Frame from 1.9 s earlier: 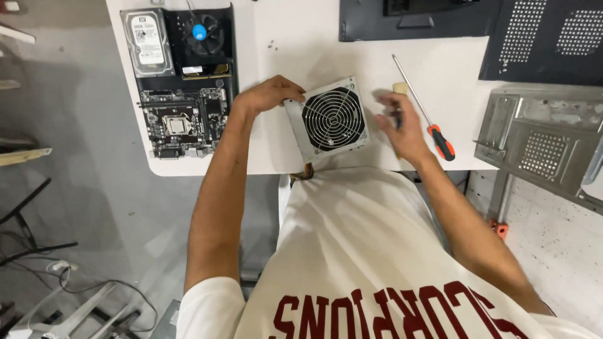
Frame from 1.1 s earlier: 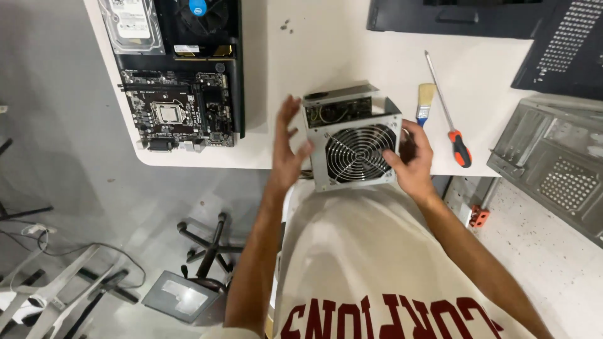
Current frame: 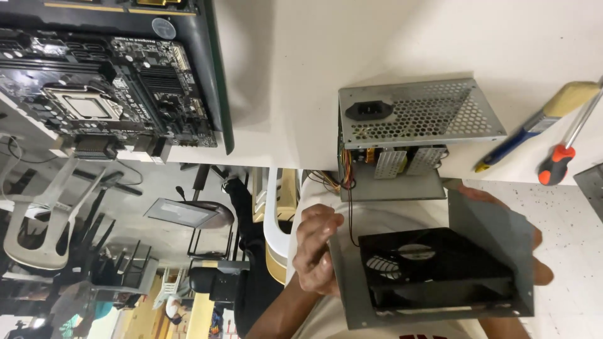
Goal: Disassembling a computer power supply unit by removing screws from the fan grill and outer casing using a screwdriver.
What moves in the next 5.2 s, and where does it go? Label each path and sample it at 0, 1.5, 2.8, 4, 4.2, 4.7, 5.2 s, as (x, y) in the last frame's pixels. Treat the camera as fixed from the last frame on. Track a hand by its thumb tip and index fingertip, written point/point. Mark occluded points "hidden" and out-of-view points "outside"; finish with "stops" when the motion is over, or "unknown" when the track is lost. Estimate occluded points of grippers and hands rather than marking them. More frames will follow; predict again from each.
gray power supply unit with cables: (400, 141) (400, 141) (380, 139) (452, 67) (438, 88) (419, 101) (434, 91)
power supply cover with fan grill: (435, 268) (437, 217) (423, 165) (529, 93) (498, 124) (443, 169) (456, 150)
left hand: (351, 279)/(331, 255) (386, 226)/(332, 150) (339, 211)/(327, 199) (398, 183)/(395, 167) (402, 197)/(380, 167) (375, 208)/(350, 160) (382, 201)/(353, 154)
right hand: (442, 229)/(449, 198) (476, 234)/(501, 189) (479, 181)/(475, 174) (578, 148)/outside (546, 173)/(568, 122) (521, 165)/(525, 154) (541, 130)/(551, 130)

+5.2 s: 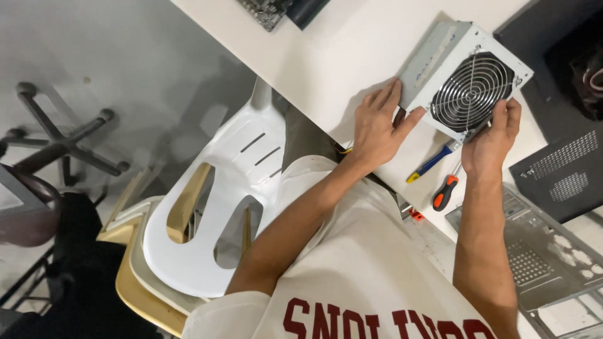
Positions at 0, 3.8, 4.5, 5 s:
gray power supply unit with cables: (448, 73) (398, 109) (406, 126) (413, 124)
power supply cover with fan grill: (470, 91) (414, 117) (419, 136) (424, 133)
left hand: (420, 112)/(400, 81) (375, 123)/(391, 97) (385, 157)/(439, 119) (419, 134)/(463, 88)
right hand: (501, 102)/(502, 106) (425, 138)/(419, 136) (399, 156)/(452, 122) (402, 160)/(456, 135)

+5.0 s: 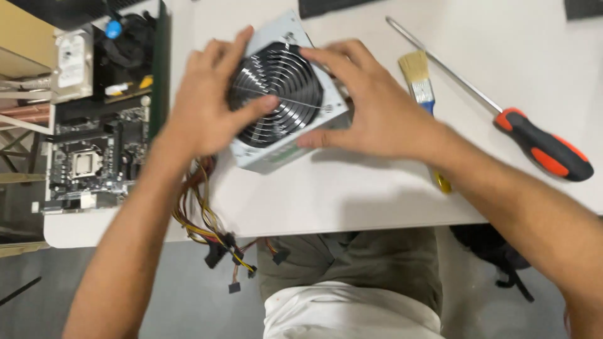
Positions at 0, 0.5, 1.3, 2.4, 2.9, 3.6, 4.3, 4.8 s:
gray power supply unit with cables: (283, 108) (289, 109) (306, 124) hidden (331, 133) (313, 127) (296, 141) (298, 139)
power supply cover with fan grill: (278, 94) (285, 97) (305, 109) hidden (336, 128) (317, 119) (297, 140) (299, 138)
left hand: (274, 102)/(249, 27) (270, 114)/(216, 61) (257, 192)/(213, 95) (258, 252)/(256, 245) (297, 289)/(302, 294) (200, 307)/(187, 300) (215, 93)/(228, 77) (216, 97)/(220, 73)
right hand: (303, 146)/(301, 49) (294, 185)/(284, 80) (358, 172)/(292, 97) unknown

